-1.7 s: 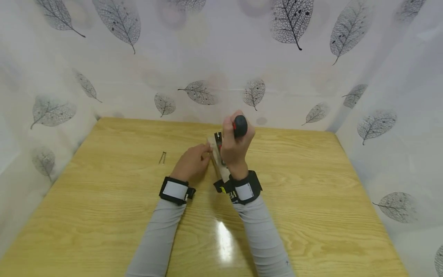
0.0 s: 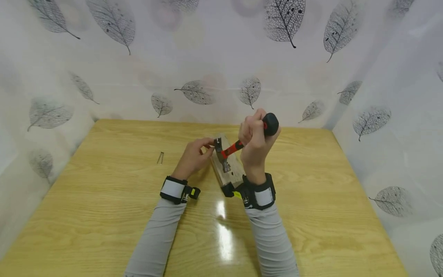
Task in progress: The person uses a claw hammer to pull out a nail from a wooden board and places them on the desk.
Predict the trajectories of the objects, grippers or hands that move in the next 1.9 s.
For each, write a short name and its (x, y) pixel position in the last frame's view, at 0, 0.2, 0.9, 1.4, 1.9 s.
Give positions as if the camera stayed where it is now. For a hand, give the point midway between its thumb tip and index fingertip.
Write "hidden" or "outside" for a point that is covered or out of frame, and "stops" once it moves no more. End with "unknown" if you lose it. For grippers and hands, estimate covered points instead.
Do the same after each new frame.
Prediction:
small metal nail: (215, 144) (216, 145) (182, 146) (166, 151) (166, 154)
left hand: (216, 147) (216, 148) (184, 145) (165, 155) (165, 157)

